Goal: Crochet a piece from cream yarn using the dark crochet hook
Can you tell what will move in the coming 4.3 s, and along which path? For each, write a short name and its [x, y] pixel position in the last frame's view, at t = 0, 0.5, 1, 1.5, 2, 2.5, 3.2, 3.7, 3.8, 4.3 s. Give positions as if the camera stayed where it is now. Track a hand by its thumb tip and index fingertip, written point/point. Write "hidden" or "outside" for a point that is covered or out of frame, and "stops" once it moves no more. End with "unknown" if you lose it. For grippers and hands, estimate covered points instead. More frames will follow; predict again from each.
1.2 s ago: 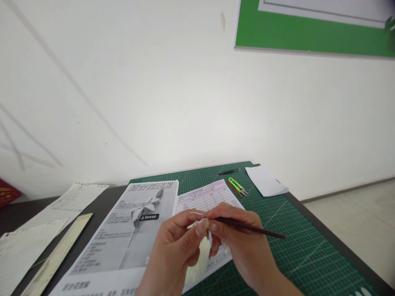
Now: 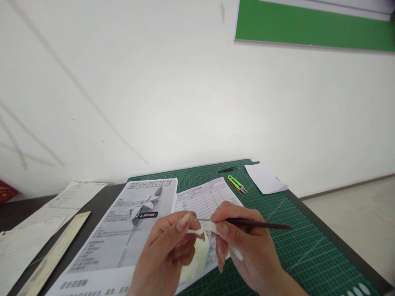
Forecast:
dark crochet hook: [246, 224] [246, 226] [246, 228] [249, 230] [245, 234] [232, 227] [215, 208] [209, 202] stops
cream crocheted strip: [217, 230] [218, 234] [218, 236] [219, 239] [210, 246] [217, 251] [200, 224] [199, 216] stops
left hand: [195, 218]/[198, 232] [193, 218]/[189, 225] [182, 212]/[177, 228] [167, 196]/[154, 219] [202, 238]/[209, 249] [203, 236]/[197, 254] [186, 216]/[175, 249] [191, 209]/[188, 235] [191, 208]/[189, 235] [182, 207]/[181, 233]
right hand: [218, 226]/[215, 222] [218, 232]/[218, 226] [219, 236]/[218, 229] [221, 237]/[220, 230] [207, 244]/[207, 236] [203, 245]/[199, 238] [210, 225]/[200, 224] [205, 219]/[201, 213] [207, 218]/[202, 210] [212, 218]/[212, 213]

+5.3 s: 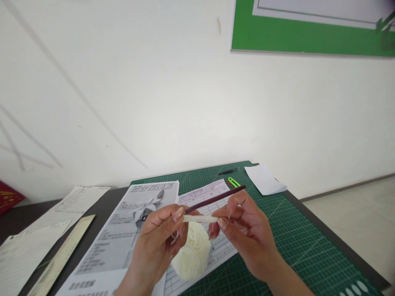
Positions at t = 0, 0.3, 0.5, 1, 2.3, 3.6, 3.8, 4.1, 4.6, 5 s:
left hand: [182, 207]/[178, 235] [180, 207]/[178, 236] [181, 208]/[178, 236] [186, 213]/[184, 240] [182, 209]/[181, 241] [184, 210]/[181, 246] [184, 211]/[182, 245] [184, 211]/[182, 247] [185, 211]/[186, 246] [188, 212]/[188, 247]
right hand: [220, 218]/[232, 221] [217, 220]/[227, 221] [217, 219]/[225, 219] [223, 219]/[213, 210] [213, 218]/[211, 223] [210, 224]/[211, 223] [209, 224]/[214, 225] [209, 225]/[214, 227] [207, 227]/[215, 227] [212, 222]/[221, 222]

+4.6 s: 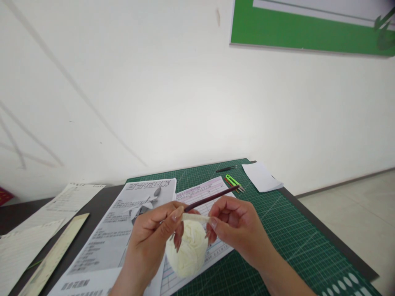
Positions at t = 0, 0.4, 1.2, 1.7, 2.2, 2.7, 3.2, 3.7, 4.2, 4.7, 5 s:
dark crochet hook: [202, 201] [206, 203] [206, 202] [207, 203] [209, 205] [212, 207] [212, 207] [213, 206] [216, 207] stops
left hand: [182, 209]/[183, 244] [185, 210]/[185, 245] [184, 210]/[185, 241] [185, 208]/[191, 235] [187, 212]/[192, 239] [191, 213]/[193, 244] [192, 213]/[191, 244] [193, 212]/[193, 241] [195, 213]/[194, 243] [196, 213]/[196, 242] [197, 215]/[198, 242]
right hand: [204, 224]/[213, 225] [209, 220]/[219, 220] [207, 219]/[207, 214] [206, 220]/[208, 215] [205, 221]/[208, 216] [204, 221]/[204, 215] [205, 221]/[205, 214] [205, 224]/[206, 217] [203, 225]/[202, 216] [206, 225]/[210, 210] [206, 226]/[213, 209]

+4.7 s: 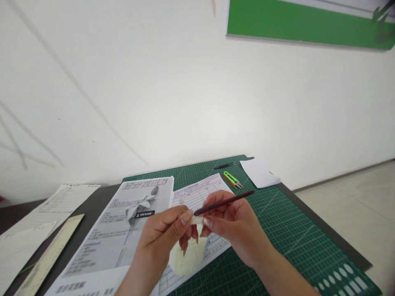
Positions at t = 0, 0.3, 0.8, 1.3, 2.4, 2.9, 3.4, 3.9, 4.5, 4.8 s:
dark crochet hook: [214, 206] [216, 207] [216, 207] [216, 206] [220, 209] stops
right hand: [202, 224]/[207, 208] [202, 224]/[209, 207] [201, 222]/[214, 203] [202, 224]/[215, 204] [198, 226]/[204, 213] [204, 229]/[211, 208] [204, 230]/[214, 209] [205, 228]/[213, 207] [201, 228]/[208, 204] [201, 230]/[215, 210]

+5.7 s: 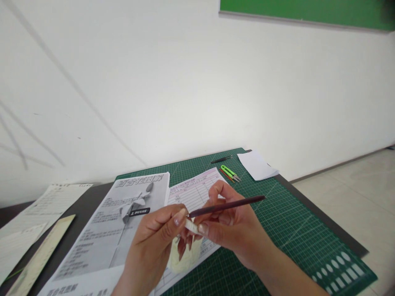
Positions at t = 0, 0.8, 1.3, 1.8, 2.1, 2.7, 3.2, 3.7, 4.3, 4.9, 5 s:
dark crochet hook: [218, 208] [220, 209] [220, 209] [220, 208] [221, 208] [223, 210] [223, 210] [223, 210] [226, 205] [234, 207] [234, 211]
cream crocheted strip: [192, 227] [192, 227] [193, 226] [193, 224] [193, 224] [194, 224] [194, 224] [193, 224] [205, 228] [188, 253] [188, 257]
left hand: [189, 212]/[191, 237] [188, 212]/[189, 241] [188, 213]/[190, 243] [188, 213]/[191, 243] [189, 213]/[192, 243] [190, 214]/[194, 246] [190, 213]/[193, 247] [190, 213]/[194, 244] [194, 222]/[189, 247] [193, 227]/[181, 251] [191, 226]/[180, 252]
right hand: [197, 235]/[216, 209] [199, 236]/[214, 207] [198, 238]/[214, 210] [197, 234]/[212, 211] [197, 229]/[211, 208] [197, 228]/[210, 207] [195, 231]/[209, 207] [196, 228]/[206, 204] [214, 201]/[217, 213] [232, 190]/[226, 214] [229, 191]/[225, 218]

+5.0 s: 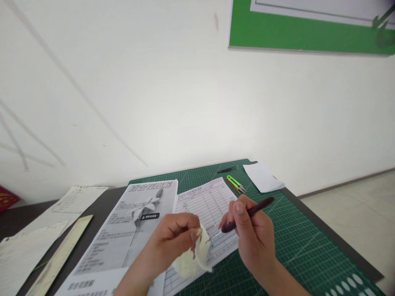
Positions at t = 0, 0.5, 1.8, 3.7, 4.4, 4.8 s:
dark crochet hook: [241, 219] [224, 216] [237, 219] [236, 222] [233, 228] [234, 227]
cream crocheted strip: [200, 257] [198, 217] [205, 216] [210, 236] [206, 233] [205, 234]
left hand: [202, 229]/[192, 253] [194, 211]/[194, 228] [149, 189]/[153, 202] [155, 188]/[153, 180] [204, 221]/[201, 240] [196, 217]/[201, 238]
right hand: [236, 200]/[232, 225] [202, 214]/[194, 220] [210, 218]/[214, 222] [213, 235]/[218, 235] [207, 235]/[215, 238] [209, 236]/[216, 238]

